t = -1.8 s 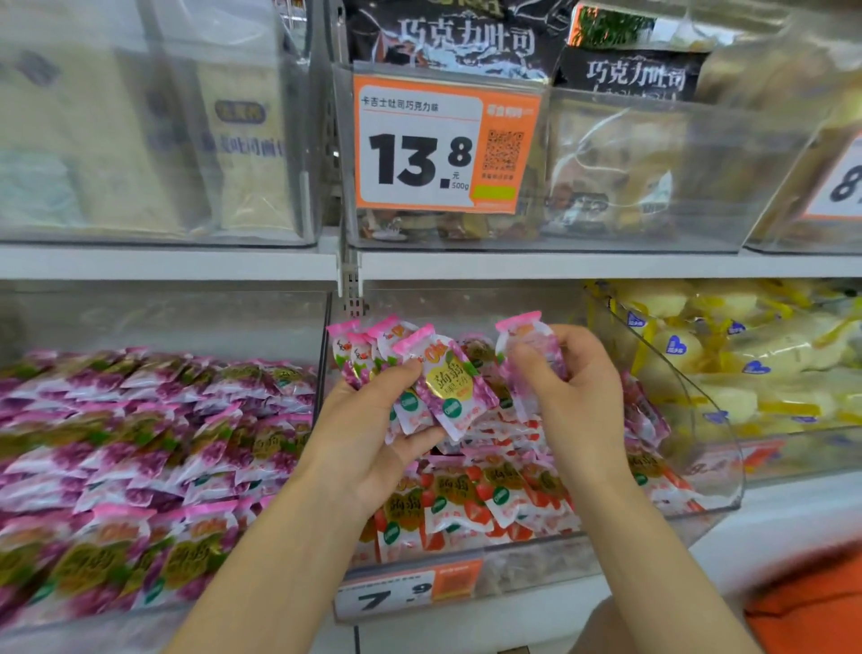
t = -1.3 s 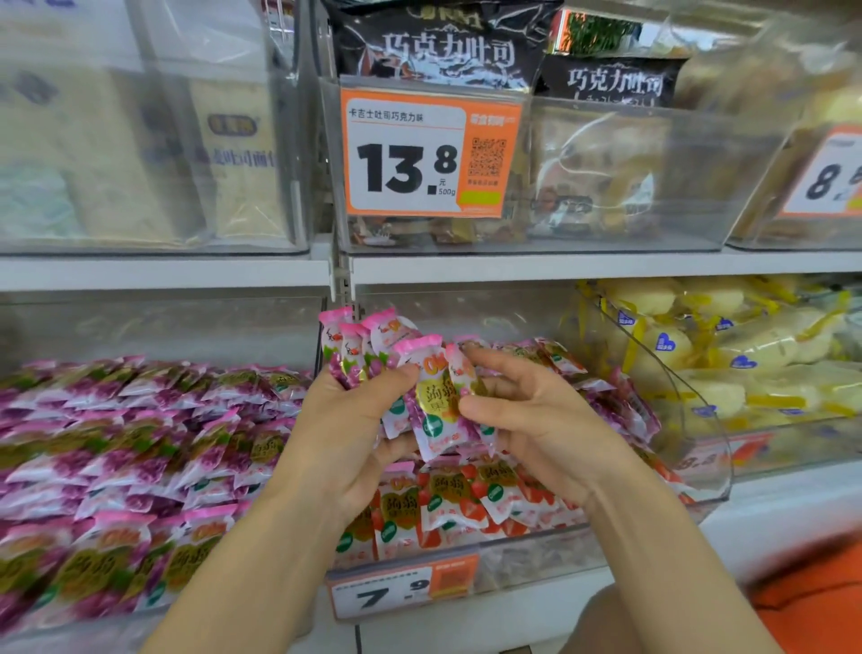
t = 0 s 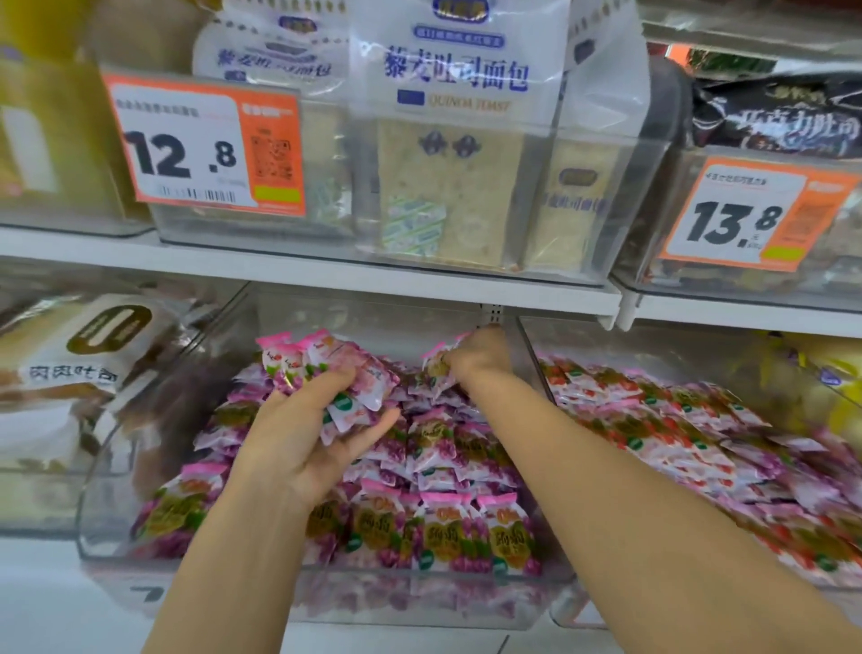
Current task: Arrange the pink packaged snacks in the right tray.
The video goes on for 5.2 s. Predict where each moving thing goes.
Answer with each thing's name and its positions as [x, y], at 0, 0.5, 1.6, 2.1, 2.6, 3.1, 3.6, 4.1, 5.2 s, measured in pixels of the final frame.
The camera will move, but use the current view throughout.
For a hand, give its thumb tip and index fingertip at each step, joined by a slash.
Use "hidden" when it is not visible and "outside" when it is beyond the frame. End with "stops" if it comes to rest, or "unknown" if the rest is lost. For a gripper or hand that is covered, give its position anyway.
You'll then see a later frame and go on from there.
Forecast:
bunch of pink snack packets: [330, 375] [329, 381] [378, 395] [357, 394] [404, 401] [396, 390] [370, 398] [415, 413] hidden
left hand: [364, 369]/[361, 372] [364, 373]/[358, 368] [412, 399]/[404, 394] [403, 396]/[407, 402] [443, 418]/[408, 392] [452, 414]/[431, 396] [392, 399]/[402, 395] [452, 440]/[444, 410] [422, 416]/[418, 388]
right hand: [453, 355]/[482, 339] [447, 354]/[451, 360] [459, 371]/[474, 379] [499, 396]/[490, 369] [493, 360]/[480, 355] [457, 392]/[468, 379] [487, 424]/[484, 389] [419, 406]/[426, 388] [484, 496]/[430, 496]

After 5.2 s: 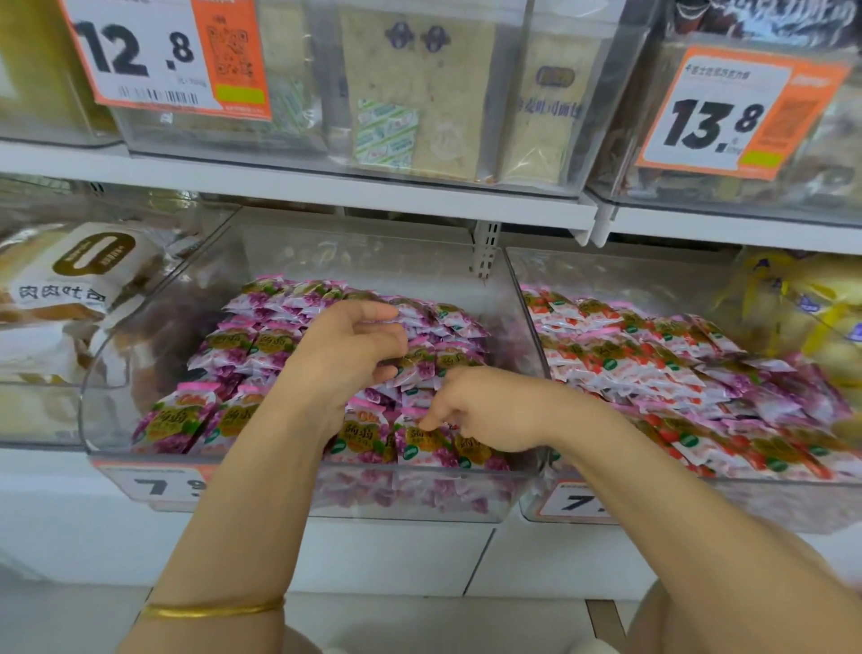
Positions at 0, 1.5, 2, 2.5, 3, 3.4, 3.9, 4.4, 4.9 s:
bunch of pink snack packets: hidden [771, 353] [710, 346] [676, 315] [701, 333] [703, 332] [690, 320] [651, 317] [636, 318]
left hand: [402, 334]/[400, 309] [717, 357]/[733, 339] [714, 316]/[708, 320] [712, 334]/[659, 305] [687, 349]/[680, 326] [687, 321]/[676, 327] [700, 307]/[700, 299] [679, 339]/[626, 299] [678, 338]/[575, 317]
right hand: [463, 409]/[414, 412] [774, 347]/[788, 368] [732, 378]/[704, 298] [715, 326]/[691, 320] [717, 323]/[753, 325] [716, 321]/[709, 314] [705, 315]/[709, 310] [768, 320]/[751, 305] [728, 370]/[712, 370]

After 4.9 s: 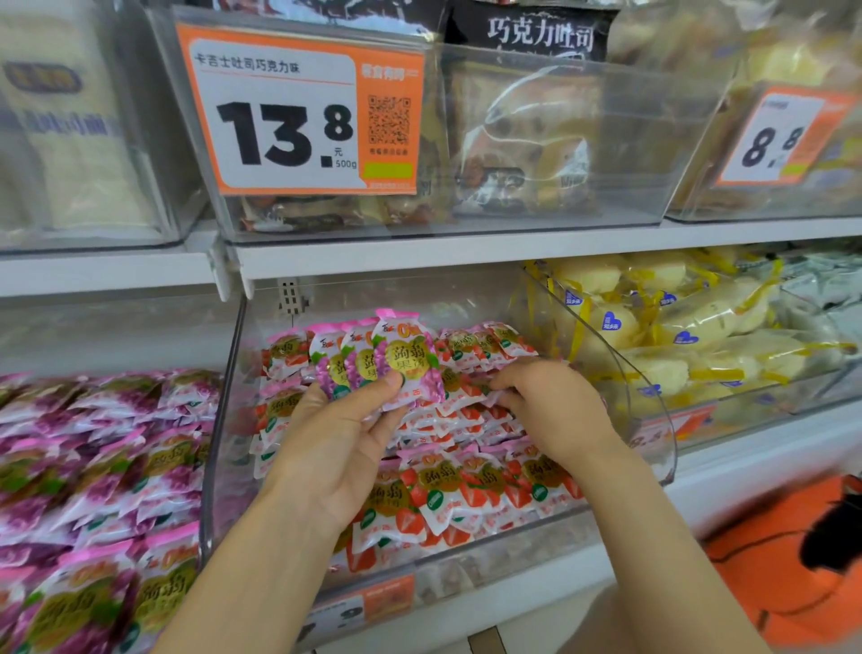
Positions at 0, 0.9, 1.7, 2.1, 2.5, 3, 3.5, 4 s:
bunch of pink snack packets: [377, 359] [103, 415] outside outside outside outside [105, 462] [88, 477]
pink snack packet: hidden [271, 388] [84, 527] [183, 554] [174, 573] stops
left hand: [405, 380]/[324, 365] [212, 429]/[184, 407] outside outside outside outside/[22, 462] outside [13, 445]/[0, 404]
right hand: [501, 386]/[493, 387] [277, 407]/[263, 375] [41, 472]/[51, 439] [157, 482]/[127, 475] [113, 531]/[49, 576] outside [111, 429]/[157, 411] [158, 367]/[90, 381]

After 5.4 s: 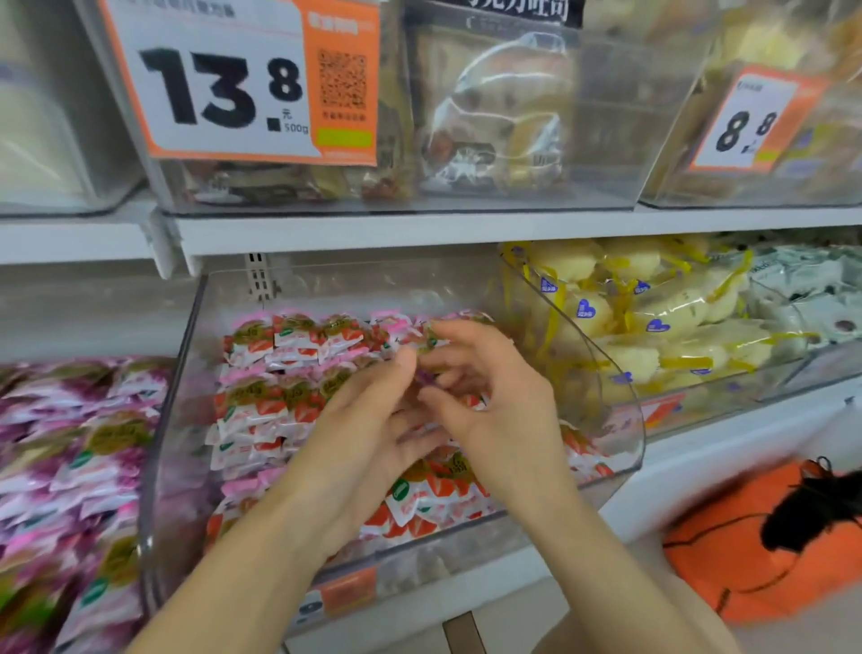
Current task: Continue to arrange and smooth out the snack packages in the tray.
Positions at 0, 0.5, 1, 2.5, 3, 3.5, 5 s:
pink snack packet: [428, 382] [397, 405] [422, 403] [42, 495] [56, 575] [80, 585] [80, 585]
pink snack packet: hidden [366, 380] [373, 383] outside outside outside hidden
left hand: [413, 354]/[438, 363] [404, 398]/[403, 381] [389, 390]/[404, 371] outside outside outside/[8, 522] [421, 487]/[420, 424]
right hand: [429, 388]/[428, 331] [392, 372]/[403, 363] [409, 378]/[388, 385] outside [2, 549]/[44, 494] [29, 433]/[18, 417] [414, 482]/[411, 456]

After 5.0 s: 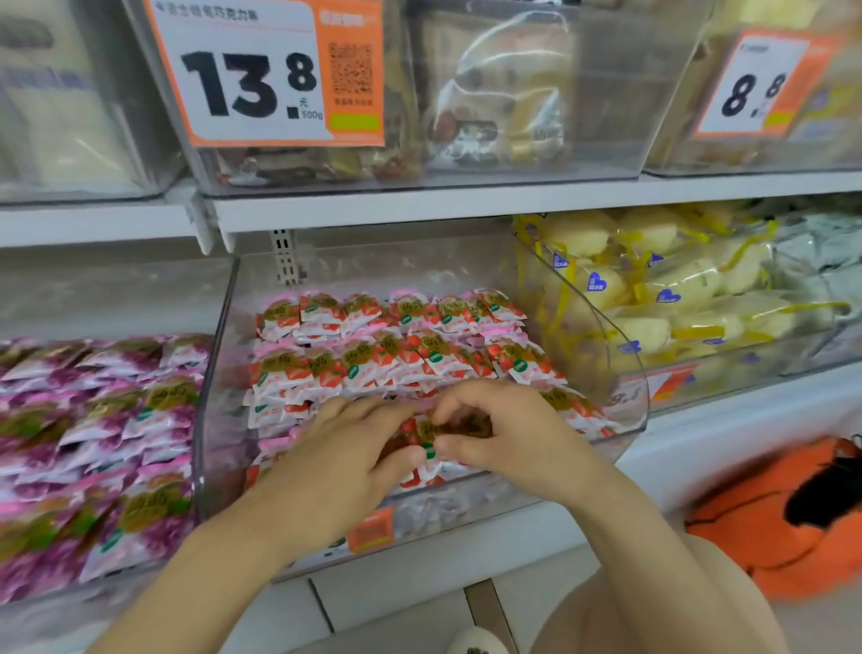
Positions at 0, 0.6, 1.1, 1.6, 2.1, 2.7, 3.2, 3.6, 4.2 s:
clear tray of red-and-pink snack packets: [411, 391] [411, 391] [411, 391] [411, 391] [411, 391] [422, 385] [414, 349] [417, 353] [433, 346]
left hand: [434, 442]/[433, 389] [452, 401]/[445, 348] [448, 402]/[421, 335] [421, 388]/[402, 322] [408, 405]/[400, 348] [383, 471]/[336, 427] [366, 393]/[321, 367] [378, 428]/[354, 394] [253, 415]/[262, 370]
right hand: [428, 439]/[425, 417] [504, 364]/[494, 348] [467, 361]/[452, 339] [426, 368]/[421, 338] [468, 396]/[473, 409] [457, 478]/[489, 475] [430, 401]/[459, 399] [431, 411]/[458, 407] [331, 390]/[313, 376]

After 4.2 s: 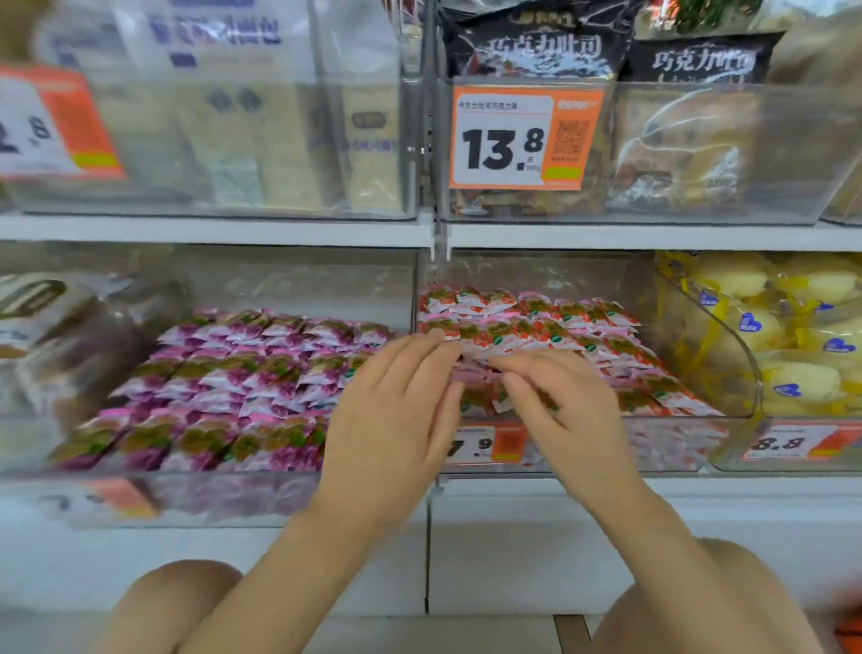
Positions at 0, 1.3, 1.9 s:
clear tray of purple-and-pink snack packets: [229, 388] [227, 360] [233, 367]
left hand: [455, 376]/[453, 348] [222, 338]/[227, 334] [267, 366]/[271, 332]
right hand: [510, 369]/[488, 359] [268, 404]/[291, 406] [254, 392]/[268, 387]

